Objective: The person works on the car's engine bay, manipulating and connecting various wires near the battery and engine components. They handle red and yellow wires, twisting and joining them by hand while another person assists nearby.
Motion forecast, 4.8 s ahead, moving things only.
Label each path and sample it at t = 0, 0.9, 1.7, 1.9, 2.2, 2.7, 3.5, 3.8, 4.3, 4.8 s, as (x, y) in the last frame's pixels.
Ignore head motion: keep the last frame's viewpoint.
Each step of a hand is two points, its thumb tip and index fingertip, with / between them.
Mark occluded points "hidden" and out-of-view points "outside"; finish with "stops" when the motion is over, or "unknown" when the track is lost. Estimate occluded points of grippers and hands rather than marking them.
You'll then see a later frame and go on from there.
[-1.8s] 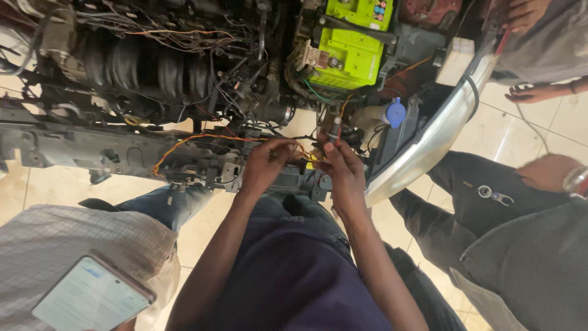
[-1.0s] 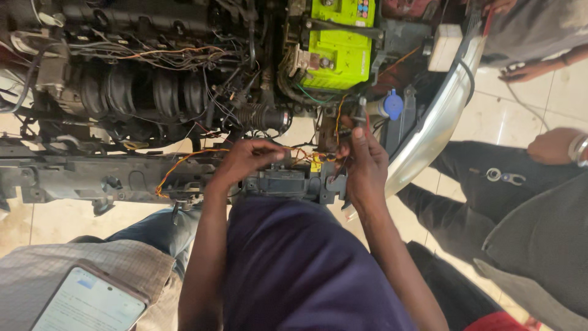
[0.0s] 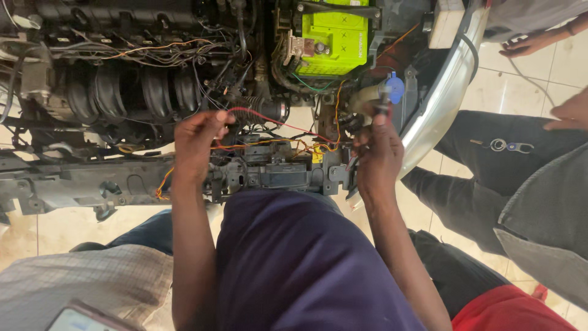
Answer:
test lamp with red and black leads: (379, 109) (321, 134) (332, 134) (325, 136) stops
left hand: (222, 115)/(228, 120) (273, 134)/(279, 127) (258, 124)/(260, 126) (263, 104)/(264, 122) (267, 97)/(271, 110) (258, 101)/(271, 115) (256, 101)/(272, 119) (256, 100)/(274, 122) (254, 95)/(271, 120) (259, 98)/(273, 122)
right hand: (381, 118)/(366, 107) (311, 150)/(303, 145) (324, 143)/(317, 142) (317, 148)/(309, 144) (317, 144)/(309, 140) (311, 147)/(304, 148) (316, 147)/(308, 146) stops

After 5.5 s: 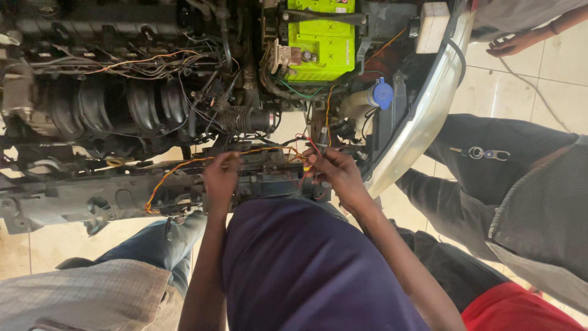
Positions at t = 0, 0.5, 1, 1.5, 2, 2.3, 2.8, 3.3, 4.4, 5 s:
test lamp with red and black leads: (322, 143) (318, 145) (314, 144) (315, 143) (316, 143) (316, 145) (316, 144) (316, 143) (292, 143) (301, 131)
black connector with cable: hidden hidden hidden (191, 123) (189, 123) (188, 123) (144, 120) (147, 130) (270, 157) (289, 148)
left hand: (237, 156)/(237, 152) (239, 146)/(226, 139) (229, 142)/(225, 136) (228, 139)/(224, 129) (194, 129)/(209, 130) (183, 125)/(197, 133) (158, 135)/(131, 113) (137, 124)/(144, 115) (227, 132)/(238, 122) (259, 165)/(236, 136)
right hand: (314, 155)/(305, 155) (311, 155)/(302, 157) (308, 156)/(300, 157) (308, 157)/(301, 158) (310, 156)/(301, 157) (309, 157)/(301, 158) (310, 157)/(302, 157) (308, 156)/(300, 157) (279, 170)/(276, 155) (288, 156)/(302, 148)

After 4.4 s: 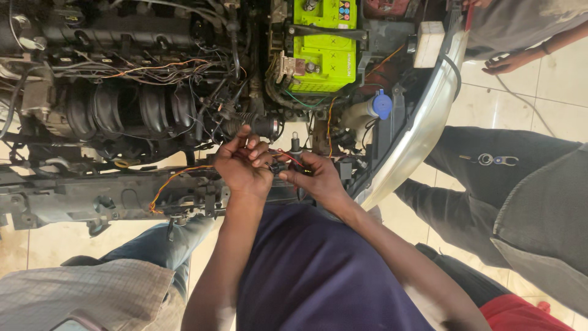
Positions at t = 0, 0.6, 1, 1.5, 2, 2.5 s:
test lamp with red and black leads: (295, 151) (303, 139) (328, 135) (337, 137) (330, 138) (330, 139)
black connector with cable: (274, 164) (292, 155) (274, 154) (246, 155) stops
left hand: (234, 139)/(245, 130) (264, 170)/(243, 142) (277, 160)/(272, 141) (259, 151)/(256, 146) (277, 155)/(263, 152) (274, 154)/(263, 155)
right hand: (282, 176)/(280, 161) (291, 162)/(304, 155) (310, 158)/(308, 138) (322, 154)/(313, 143) (316, 156)/(307, 147) (316, 158)/(306, 148)

